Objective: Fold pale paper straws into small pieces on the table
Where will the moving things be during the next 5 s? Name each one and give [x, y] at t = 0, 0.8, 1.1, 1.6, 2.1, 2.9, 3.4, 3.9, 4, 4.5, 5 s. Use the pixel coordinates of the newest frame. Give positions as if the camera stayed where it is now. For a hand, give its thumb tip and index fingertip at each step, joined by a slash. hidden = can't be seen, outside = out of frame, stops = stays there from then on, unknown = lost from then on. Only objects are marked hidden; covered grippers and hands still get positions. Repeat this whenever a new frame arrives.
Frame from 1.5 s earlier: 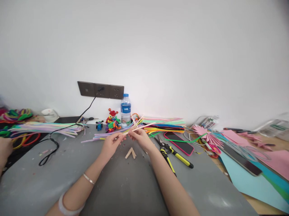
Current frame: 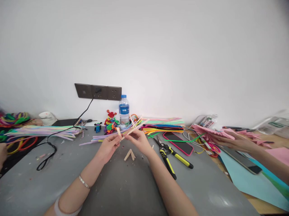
pale peach pipe-cleaner straw: [131, 131] [131, 132] [129, 133] [131, 133] [128, 130] [129, 135] [128, 138] [129, 135] [129, 135] [128, 137] [125, 136]
left hand: [122, 136]/[123, 135] [130, 146]/[131, 146] [129, 144]/[131, 145] [130, 145]/[132, 149] [129, 142]/[130, 147] [126, 139]/[128, 142] [128, 141]/[130, 146] [128, 143]/[131, 148] [129, 143]/[130, 148] [130, 143]/[131, 151] [128, 141]/[127, 149]
right hand: [125, 136]/[123, 136] [128, 139]/[128, 137] [127, 139]/[128, 137] [128, 139]/[126, 138] [128, 138]/[126, 136] [127, 138]/[126, 136] [127, 139]/[127, 137] [127, 138]/[127, 139] [128, 139]/[128, 140] [128, 143]/[128, 144] [126, 139]/[126, 141]

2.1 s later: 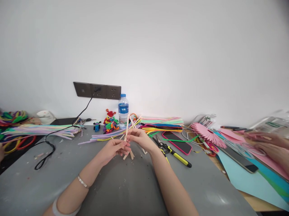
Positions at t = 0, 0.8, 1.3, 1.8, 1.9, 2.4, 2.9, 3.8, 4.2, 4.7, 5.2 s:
pale peach pipe-cleaner straw: [127, 130] [128, 134] [128, 137] [128, 134] [128, 134] [128, 136] [124, 135] [123, 142] [124, 143] [123, 137] [125, 142]
left hand: [128, 142]/[129, 146] [125, 138]/[127, 142] [127, 140]/[129, 145] [128, 142]/[130, 147] [128, 142]/[130, 147] [129, 142]/[131, 150] [127, 140]/[126, 148] [120, 134]/[121, 134] [120, 135]/[120, 134] [121, 136]/[122, 136] [126, 148]/[127, 151]
right hand: [127, 137]/[126, 135] [126, 137]/[125, 135] [126, 138]/[127, 136] [126, 138]/[127, 138] [127, 138]/[127, 139] [127, 142]/[127, 143] [125, 139]/[125, 140] [123, 136]/[120, 138] [122, 137]/[120, 140] [122, 138]/[121, 139] [126, 143]/[126, 142]

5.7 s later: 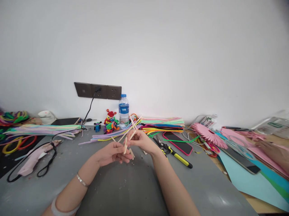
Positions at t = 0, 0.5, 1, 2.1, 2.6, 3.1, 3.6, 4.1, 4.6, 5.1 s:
pale peach pipe-cleaner straw: [126, 144] [126, 142] [126, 140] [121, 136] [123, 135] [122, 134] [122, 137] [121, 136] [124, 141] [121, 138]
left hand: [127, 149]/[129, 155] [128, 150]/[127, 156] [126, 141]/[128, 145] [122, 135]/[122, 137] [126, 140]/[126, 138] [125, 139]/[124, 135] [122, 138]/[121, 134] [120, 135]/[120, 135] [126, 141]/[126, 145] [120, 135]/[121, 136]
right hand: [127, 144]/[129, 142] [125, 139]/[127, 139] [128, 137]/[129, 136] [127, 136]/[130, 134] [126, 137]/[129, 135] [127, 136]/[128, 135] [125, 138]/[124, 137] [122, 137]/[123, 137] [124, 134]/[126, 136] [122, 136]/[122, 138]

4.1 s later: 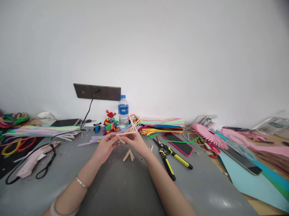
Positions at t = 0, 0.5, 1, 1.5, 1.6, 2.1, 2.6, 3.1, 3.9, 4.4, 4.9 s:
pale peach pipe-cleaner straw: [121, 137] [123, 142] [120, 139] [117, 137] [117, 137] [122, 137] [124, 147] [123, 149] [121, 144] [119, 140] [116, 136]
left hand: [119, 136]/[119, 136] [125, 142]/[126, 146] [119, 136]/[121, 137] [115, 133]/[115, 133] [116, 133]/[116, 134] [121, 139]/[120, 139] [126, 143]/[126, 147] [126, 143]/[125, 147] [124, 140]/[122, 145] [118, 135]/[119, 136] [118, 134]/[116, 134]
right hand: [121, 137]/[122, 138] [124, 135]/[125, 137] [121, 137]/[121, 139] [117, 141]/[114, 140] [117, 141]/[115, 140] [125, 134]/[125, 137] [122, 139]/[127, 144] [123, 138]/[125, 142] [124, 134]/[125, 135] [120, 139]/[119, 141] [118, 141]/[117, 139]

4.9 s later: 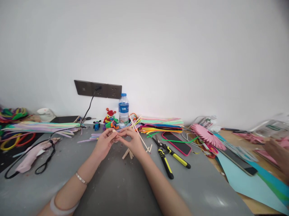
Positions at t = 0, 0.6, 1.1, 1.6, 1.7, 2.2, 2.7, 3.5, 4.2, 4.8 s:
pale peach pipe-cleaner straw: [116, 134] [118, 135] [119, 135] [121, 132] [124, 134] [120, 137] [121, 140] [123, 149] stops
left hand: [118, 132]/[116, 132] [120, 135]/[119, 136] [120, 135]/[118, 138] [120, 133]/[121, 132] [118, 131]/[119, 131] [122, 134]/[122, 136] [124, 138]/[123, 135] [129, 149]/[127, 147] [125, 139]/[126, 137] [123, 140]/[121, 140]
right hand: [118, 139]/[117, 137] [120, 135]/[121, 137] [121, 135]/[122, 137] [123, 133]/[125, 135] [124, 135]/[125, 138] [126, 132]/[127, 136] [135, 134]/[135, 134] [137, 123]/[139, 131] [130, 127]/[132, 134] [129, 129]/[127, 132]

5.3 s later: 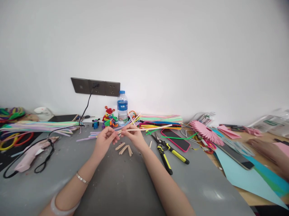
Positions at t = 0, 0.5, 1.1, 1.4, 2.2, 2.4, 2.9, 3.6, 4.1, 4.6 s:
pale peach pipe-cleaner straw: [140, 130] [133, 128] [135, 128] [134, 128] [129, 132] [126, 133] [126, 128] [130, 127] [131, 128] [133, 137]
left hand: [118, 131]/[115, 134] [119, 130]/[117, 141] [120, 132]/[121, 140] [119, 130]/[120, 138] [116, 130]/[116, 130] [116, 130]/[116, 130] [121, 135]/[123, 132] [126, 140]/[126, 144] [123, 137]/[124, 139] [118, 131]/[119, 131]

